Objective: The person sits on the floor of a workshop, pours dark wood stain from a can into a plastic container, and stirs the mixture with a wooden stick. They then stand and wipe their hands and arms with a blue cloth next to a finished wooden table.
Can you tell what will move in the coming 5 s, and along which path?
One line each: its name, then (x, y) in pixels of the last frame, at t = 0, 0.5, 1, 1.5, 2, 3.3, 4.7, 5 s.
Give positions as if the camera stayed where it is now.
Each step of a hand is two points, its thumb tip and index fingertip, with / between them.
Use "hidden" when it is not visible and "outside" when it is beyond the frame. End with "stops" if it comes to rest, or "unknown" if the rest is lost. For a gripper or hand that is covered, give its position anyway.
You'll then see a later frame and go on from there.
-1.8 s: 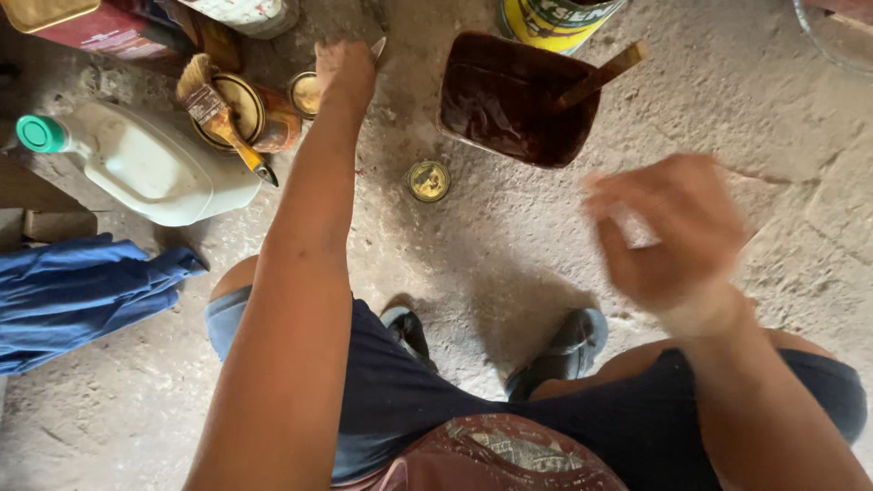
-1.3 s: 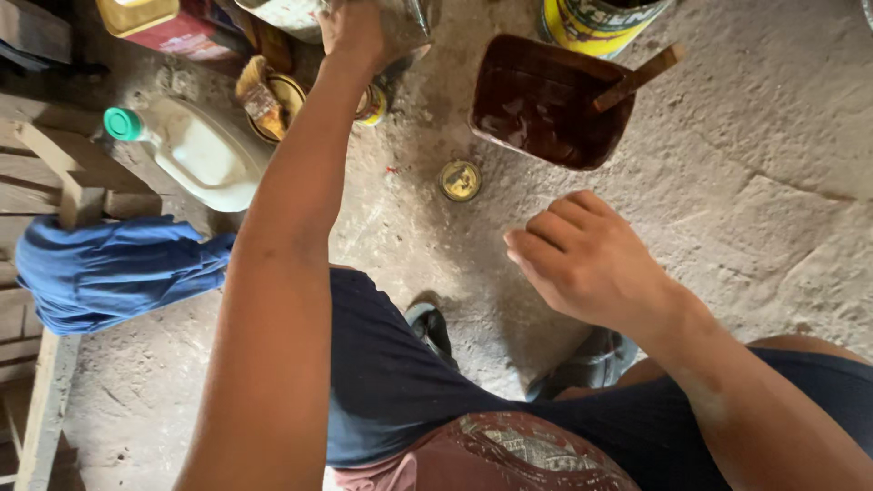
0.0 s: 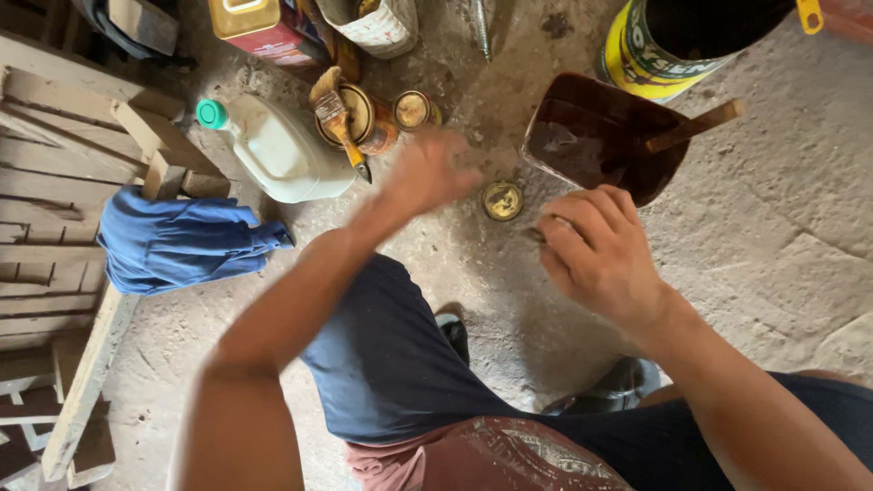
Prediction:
small knife blade: (537, 236) (537, 251) (562, 256) (577, 236) (542, 194) (562, 201) stops
small can with tan lid: (415, 110) (427, 111) outside hidden hidden hidden hidden hidden
small can of black stain: (502, 200) (502, 200) (502, 200) (502, 200) (512, 196) (538, 214) stops
small round can lid: (503, 200) (503, 200) (503, 200) (503, 200) (503, 200) (540, 215) stops
left hand: (469, 178)/(465, 153) (423, 133)/(428, 70) outside unknown
right hand: (545, 244)/(541, 227) (553, 259)/(544, 246) (574, 261)/(574, 254) (584, 243)/(578, 232) (548, 199)/(549, 191) (569, 196)/(572, 201) (561, 200)/(563, 204) (561, 201)/(566, 206)

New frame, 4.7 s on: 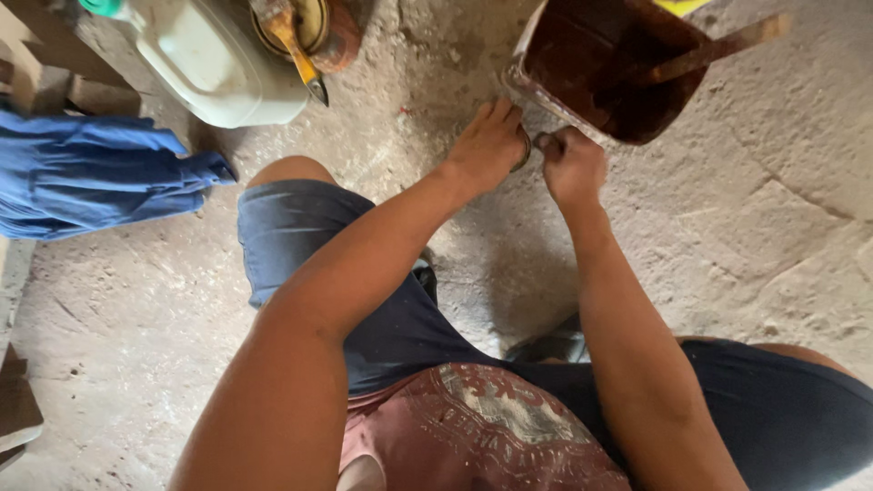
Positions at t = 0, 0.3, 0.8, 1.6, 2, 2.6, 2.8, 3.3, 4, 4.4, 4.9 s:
wooden stirring stick: (709, 53) (709, 53) (709, 53) (709, 53) (709, 53) (709, 53) (706, 55) (692, 79) (686, 86) (654, 112) (693, 88)
small knife blade: (543, 142) (539, 141) (538, 140) (536, 143) (556, 159) (568, 185) stops
small can of black stain: (518, 150) (520, 152) (522, 151) (520, 153) (521, 158) (509, 148) (509, 148) (510, 143) outside outside outside
small round can lid: (522, 150) (523, 152) (524, 151) (523, 152) (521, 154) (463, 111) stops
left hand: (505, 153)/(505, 152) (508, 151)/(507, 147) (508, 151)/(509, 147) (506, 151)/(510, 144) (506, 166)/(524, 131) (475, 155)/(491, 109) (491, 153)/(515, 115) (498, 165)/(509, 111) outside outside outside
right hand: (540, 138)/(542, 142) (541, 139)/(544, 145) (541, 138)/(545, 144) (541, 144)/(540, 158) (553, 152)/(560, 155) (785, 72)/(761, 71) (734, 41)/(766, 23) (658, 80)/(672, 76) (659, 85)/(672, 71) (630, 103)/(643, 90) (663, 90)/(678, 73)

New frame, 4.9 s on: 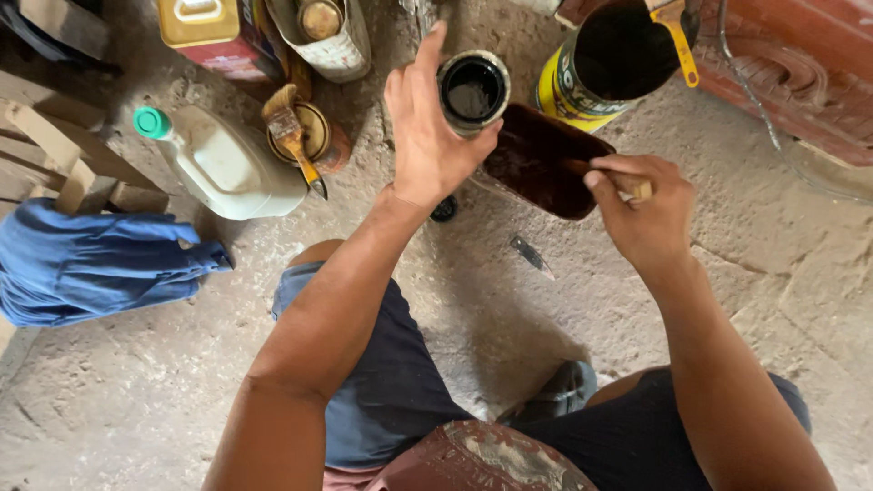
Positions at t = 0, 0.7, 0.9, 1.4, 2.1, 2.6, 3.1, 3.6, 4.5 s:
wooden stirring stick: (606, 176) (637, 200) (696, 210) (693, 226) (669, 236) (714, 245) (737, 157) (734, 173) (741, 143)
small can of black stain: (472, 90) (511, 108) (516, 114) (546, 139) (562, 140) (571, 137) (553, 128) (544, 119) (491, 92)
left hand: (490, 121)/(434, 27) (521, 143)/(487, 48) (522, 148)/(498, 54) (549, 163)/(541, 78) (569, 171)/(566, 85) (571, 169)/(574, 81) (559, 165)/(542, 71) (548, 149)/(539, 58) (506, 116)/(469, 32)
right hand: (589, 179)/(597, 167) (647, 208)/(657, 188) (720, 230)/(728, 211) (707, 274)/(720, 263) (701, 294)/(714, 268) (718, 297)/(706, 268) (762, 242)/(771, 222) (806, 228)/(795, 209) (872, 160)/(846, 166)

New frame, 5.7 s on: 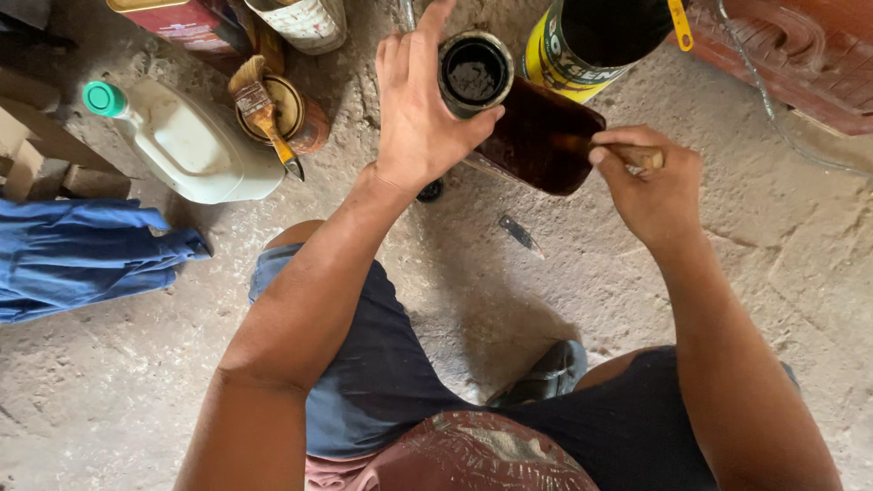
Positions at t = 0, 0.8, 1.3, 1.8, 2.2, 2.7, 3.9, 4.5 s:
wooden stirring stick: (611, 151) (602, 160) (600, 157) (597, 156) (602, 163) (593, 169) (666, 226) (689, 209)
small can of black stain: (475, 74) (484, 76) (488, 76) (490, 81) (494, 81) (500, 80) (535, 108) (526, 98)
left hand: (491, 107)/outside (500, 111)/(461, 5) (503, 114)/(463, 2) (505, 117)/(467, 7) (505, 119)/(471, 8) (510, 119)/(478, 14) (539, 142)/(539, 48) (531, 130)/(523, 31)
right hand: (598, 152)/(604, 141) (591, 157)/(596, 148) (588, 159)/(593, 148) (585, 163)/(589, 149) (584, 166)/(589, 151) (585, 170)/(590, 158) (671, 273)/(677, 245) (708, 267)/(724, 237)

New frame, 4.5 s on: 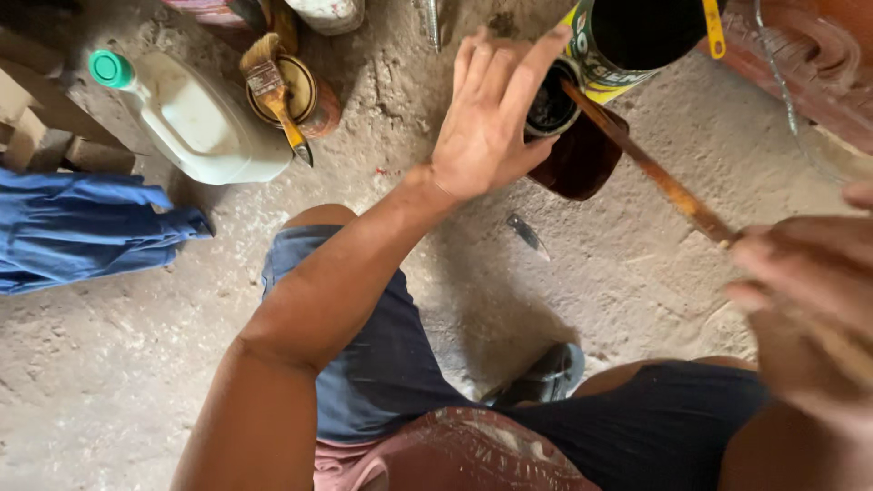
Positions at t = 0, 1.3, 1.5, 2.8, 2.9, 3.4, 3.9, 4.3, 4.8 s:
wooden stirring stick: (712, 226) (718, 136) (644, 155) (634, 163) (637, 155) (634, 164) (630, 163) (622, 155) (633, 159)
small can of black stain: (551, 98) (490, 48) (487, 53) (507, 70) (509, 71) (514, 75) stops
left hand: (552, 131)/(556, 28) (504, 88)/outside (500, 91)/outside (520, 108)/outside (520, 108)/outside (524, 111)/(493, 2) stops
right hand: (726, 287)/(748, 259) (817, 147)/(822, 142) (671, 154)/(675, 153) (618, 160)/(624, 148) (619, 159)/(626, 146) (609, 166)/(614, 152) (613, 162)/(618, 148) stops

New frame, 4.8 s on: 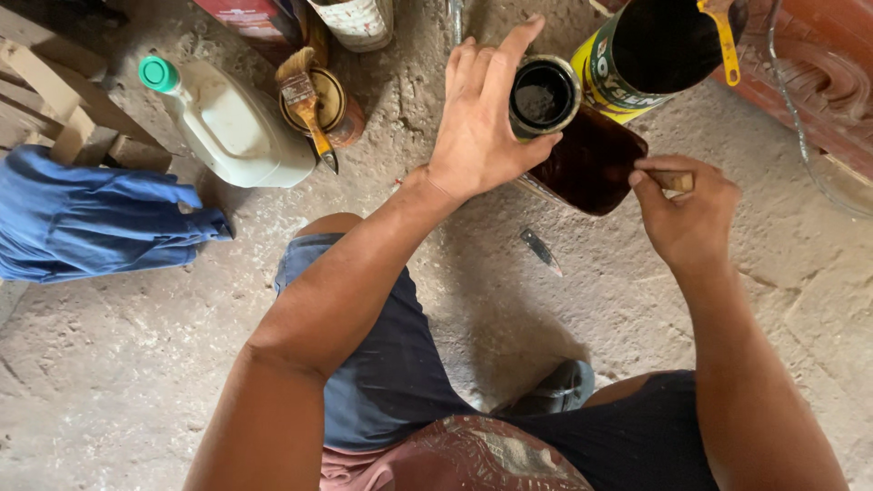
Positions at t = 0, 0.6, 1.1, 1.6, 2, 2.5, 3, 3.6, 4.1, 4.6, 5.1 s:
wooden stirring stick: (649, 177) (644, 176) (641, 178) (625, 180) (648, 184) (666, 213) (683, 205) (757, 200) (680, 240) (709, 245) (724, 200)
small can of black stain: (543, 95) (543, 99) (541, 97) (535, 95) (540, 102) (542, 122) (554, 124) (557, 117) (576, 130) (576, 126) (572, 115)
left hand: (550, 133)/(530, 21) (549, 136)/(532, 25) (546, 134)/(530, 23) (542, 131)/(527, 20) (545, 138)/(532, 28) (545, 158)/(536, 56) (554, 162)/(552, 61) (558, 154)/(554, 49) (580, 161)/(593, 67) (577, 155)/(592, 62) (573, 149)/(583, 47)
right hand: (631, 176)/(638, 165) (626, 176)/(633, 164) (621, 177)/(630, 166) (624, 181)/(629, 173) (633, 177)/(639, 173) (661, 214)/(676, 208) (700, 217)/(721, 209) (751, 300)/(769, 294) (712, 290)/(733, 274) (694, 303)/(704, 270) (746, 273)/(768, 249)

